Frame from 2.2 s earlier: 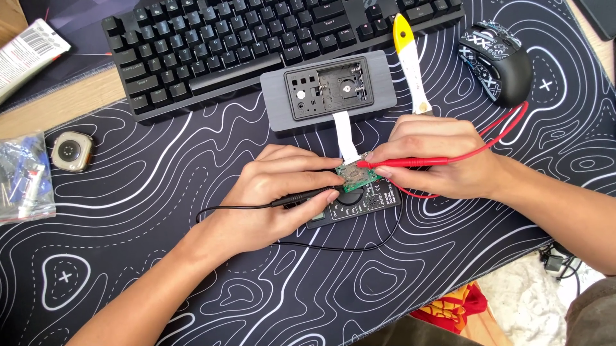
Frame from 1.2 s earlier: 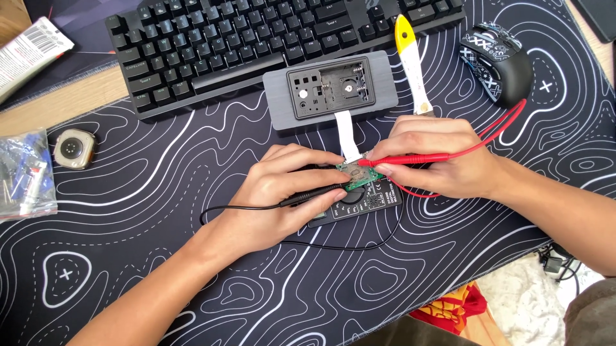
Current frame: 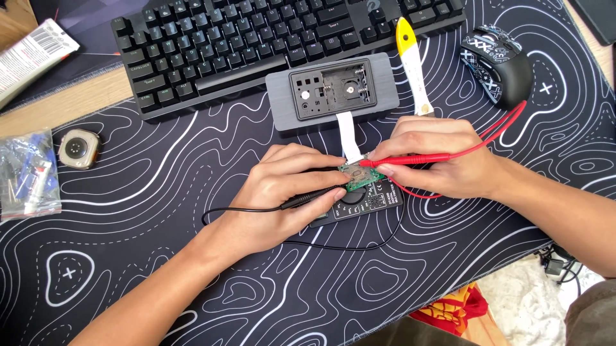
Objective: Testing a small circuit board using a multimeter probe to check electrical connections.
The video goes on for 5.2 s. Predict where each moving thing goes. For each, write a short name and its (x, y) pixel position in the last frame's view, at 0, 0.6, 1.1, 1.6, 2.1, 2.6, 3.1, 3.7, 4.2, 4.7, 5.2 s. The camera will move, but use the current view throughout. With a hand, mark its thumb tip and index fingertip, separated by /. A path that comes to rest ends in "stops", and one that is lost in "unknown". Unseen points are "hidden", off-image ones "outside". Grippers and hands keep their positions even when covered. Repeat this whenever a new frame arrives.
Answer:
red multimeter probe: (405, 160) (405, 160) (405, 159) (405, 159) (404, 159) (404, 160) (438, 143) (484, 43) (502, 41) stops
black multimeter probe: (313, 195) (313, 196) (317, 195) (314, 197) (315, 198) (315, 203) (314, 215) (314, 211) (313, 210) stops
right hand: (379, 173)/(370, 156) (379, 173)/(369, 157) (379, 172)/(369, 156) (380, 171)/(369, 156) (379, 172)/(369, 156) (379, 172)/(369, 156) (412, 137)/(397, 138) (464, 80)/(466, 31) (476, 68)/(481, 32) stops

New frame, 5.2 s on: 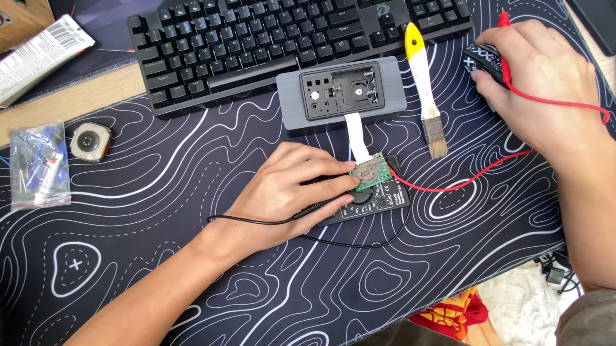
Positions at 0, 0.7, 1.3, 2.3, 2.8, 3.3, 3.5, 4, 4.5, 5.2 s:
red multimeter probe: (504, 50) (504, 53) (498, 55) (419, 164) (420, 165) (421, 163) (418, 161) (414, 158) (423, 169) (426, 154)
small green circuit board: (372, 172) (371, 173) (371, 173) (370, 173) (371, 172) (372, 166) (371, 161) (370, 158) (371, 166) (372, 168)
left hand: (350, 201)/(357, 182) (352, 200)/(356, 179) (347, 201)/(355, 182) (354, 201)/(357, 181) (354, 198)/(357, 182) (354, 196)/(361, 178) (354, 194)/(359, 171) (353, 186)/(356, 163) (352, 190)/(352, 177) (354, 195)/(359, 180)
right hand: (479, 77)/(483, 42) (473, 75)/(482, 47) (463, 76)/(470, 44) (395, 171)/(383, 160) (394, 173)/(382, 161) (398, 174)/(383, 159) (395, 175)/(381, 158) (393, 169)/(378, 155) (399, 179)/(388, 167) (398, 166)/(388, 158)

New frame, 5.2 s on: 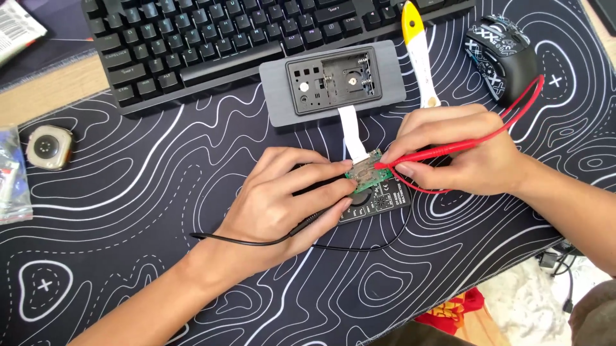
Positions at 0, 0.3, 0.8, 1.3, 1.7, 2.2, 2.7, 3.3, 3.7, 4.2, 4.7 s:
red multimeter probe: (426, 154) (427, 157) (425, 156) (425, 158) (426, 159) (476, 106) (520, 29) (500, 65) (524, 23) (523, 26) (539, 18)
right hand: (395, 167)/(385, 158) (396, 172)/(383, 160) (393, 170)/(380, 159) (393, 172)/(379, 160) (392, 173)/(379, 160) (435, 109)/(429, 97) (478, 57)/(487, 17) (460, 76)/(447, 61) (476, 57)/(492, 5) (476, 52)/(489, 8) (477, 53)/(513, 20)

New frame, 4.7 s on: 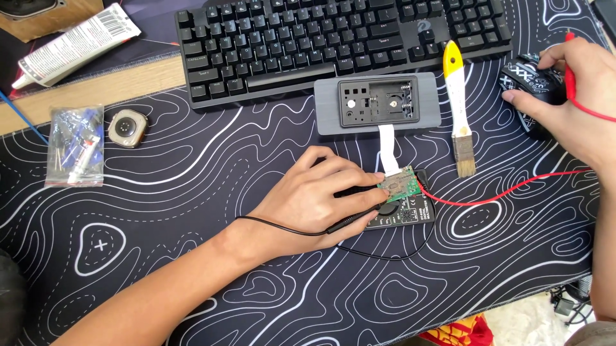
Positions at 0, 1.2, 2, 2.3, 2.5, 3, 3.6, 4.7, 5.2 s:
red multimeter probe: (570, 69) (557, 72) (554, 73) (540, 81) (539, 82) (554, 72) (551, 74) (452, 183) (452, 183)
black patterned computer mouse: (533, 94) (529, 97) (527, 98) (518, 100) (517, 98) (525, 96) (525, 95) (528, 100) (528, 100)
right hand: (507, 94)/(545, 68) (503, 97)/(528, 67) (502, 96)/(524, 66) (496, 98)/(505, 70) (494, 96)/(502, 70) (501, 95)/(523, 65) (500, 96)/(519, 64) (430, 185)/(421, 178) (429, 185)/(420, 178)

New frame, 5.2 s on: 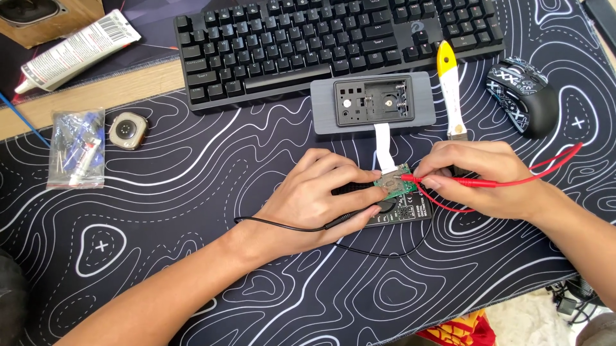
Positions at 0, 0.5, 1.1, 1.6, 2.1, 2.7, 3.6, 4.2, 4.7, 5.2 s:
red multimeter probe: (449, 181) (450, 180) (450, 182) (447, 182) (442, 186) (444, 180) (438, 181) (444, 182) (438, 185) (444, 181)
right hand: (427, 183)/(418, 176) (426, 183)/(417, 175) (425, 184)/(417, 174) (424, 191)/(414, 177) (420, 199)/(407, 183) (425, 195)/(409, 175) (412, 190)/(403, 185) (415, 188)/(409, 185) (412, 194)/(401, 185) (415, 186)/(410, 182)

